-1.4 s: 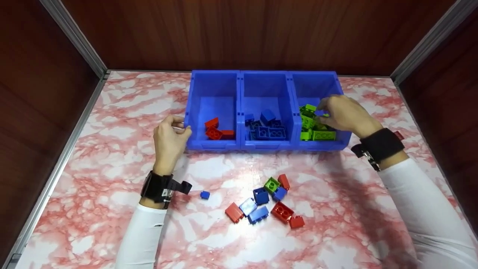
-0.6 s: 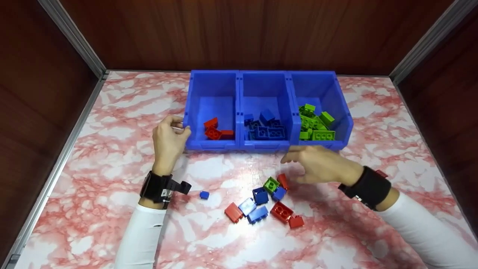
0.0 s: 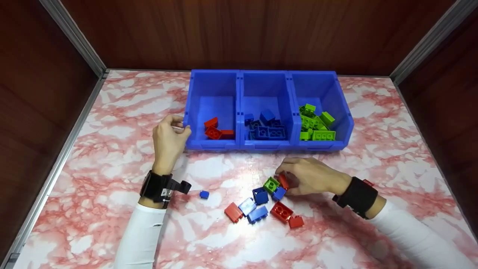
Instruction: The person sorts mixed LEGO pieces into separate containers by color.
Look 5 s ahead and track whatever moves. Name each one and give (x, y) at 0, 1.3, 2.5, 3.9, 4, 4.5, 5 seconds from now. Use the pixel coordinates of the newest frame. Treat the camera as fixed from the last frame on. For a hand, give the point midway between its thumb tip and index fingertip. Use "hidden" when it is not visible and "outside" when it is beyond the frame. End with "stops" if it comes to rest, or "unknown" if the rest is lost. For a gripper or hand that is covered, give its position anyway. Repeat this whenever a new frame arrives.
narrow red LEGO brick: (283, 181) (242, 149) (198, 128) (201, 135) stops
right hand: (285, 183) (245, 151) (203, 132) (259, 161) (263, 167) (268, 183) (269, 183)

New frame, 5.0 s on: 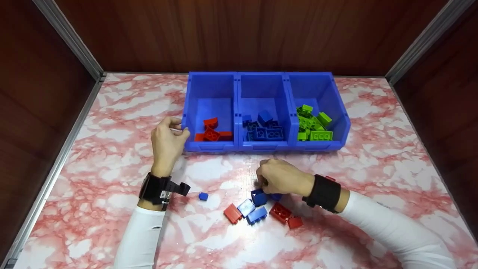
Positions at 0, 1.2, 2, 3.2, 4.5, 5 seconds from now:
square green LEGO brick: (264, 182) (314, 128) (306, 121) (312, 123) stops
small blue LEGO brick: (276, 197) (276, 197) (276, 197) (276, 197) (277, 166) (259, 123)
right hand: (268, 184) (312, 130) (307, 119) (279, 177) (272, 170) (254, 127)

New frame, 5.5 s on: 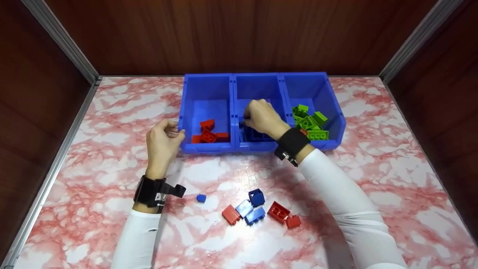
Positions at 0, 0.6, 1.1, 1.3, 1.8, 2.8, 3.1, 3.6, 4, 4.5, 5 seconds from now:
square dark blue LEGO brick: (256, 197) (256, 197) (256, 197) (256, 197) (255, 195) (259, 180) (258, 183) (260, 174) (261, 131) (264, 116) (264, 122)
right hand: (249, 120) (245, 120) (249, 154) (250, 177) (255, 196) (258, 181) (260, 188) (262, 177) (260, 133) (268, 115) (272, 122)

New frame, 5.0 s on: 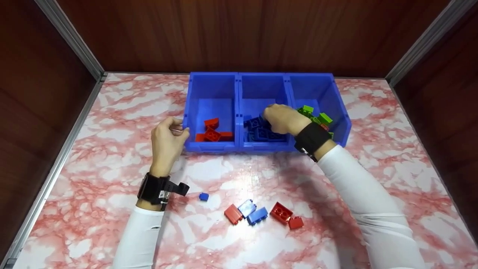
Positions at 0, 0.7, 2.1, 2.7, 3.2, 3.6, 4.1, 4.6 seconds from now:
large red LEGO brick: (282, 213) (282, 213) (279, 201) (269, 168) (230, 137) (210, 129) (201, 135) (203, 137)
right hand: (277, 122) (271, 143) (279, 204) (266, 169) (227, 137) (212, 132) (205, 134) (206, 137)

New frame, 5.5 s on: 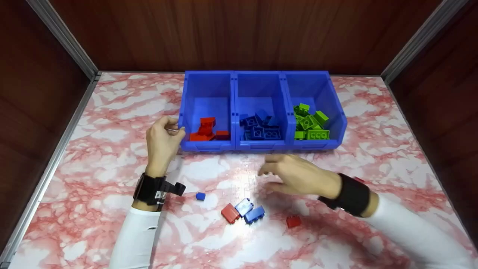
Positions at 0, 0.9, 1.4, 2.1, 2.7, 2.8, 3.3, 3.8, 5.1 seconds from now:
small red LEGO brick: (293, 221) (292, 220) (286, 206) (251, 157) (213, 127) (210, 126) hidden hidden (219, 132)
right hand: (265, 180) (291, 223) (285, 208) (249, 159) (213, 128) (213, 127) (215, 123) (216, 126) (250, 215)

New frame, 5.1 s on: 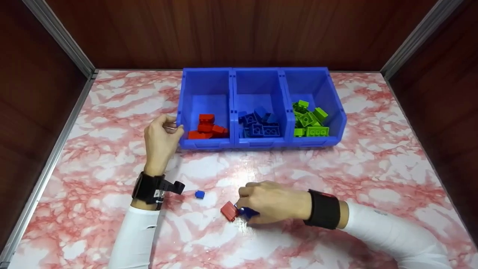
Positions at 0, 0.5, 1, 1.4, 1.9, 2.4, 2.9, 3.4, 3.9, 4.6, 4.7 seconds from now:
long blue LEGO brick: (250, 213) (252, 216) (252, 202) (257, 155) (254, 114) (255, 113) (256, 118) stops
right hand: (250, 213) (253, 213) (260, 201) (256, 157) (253, 117) (254, 115) (253, 118) (246, 153) (244, 199) (247, 206) (248, 205)

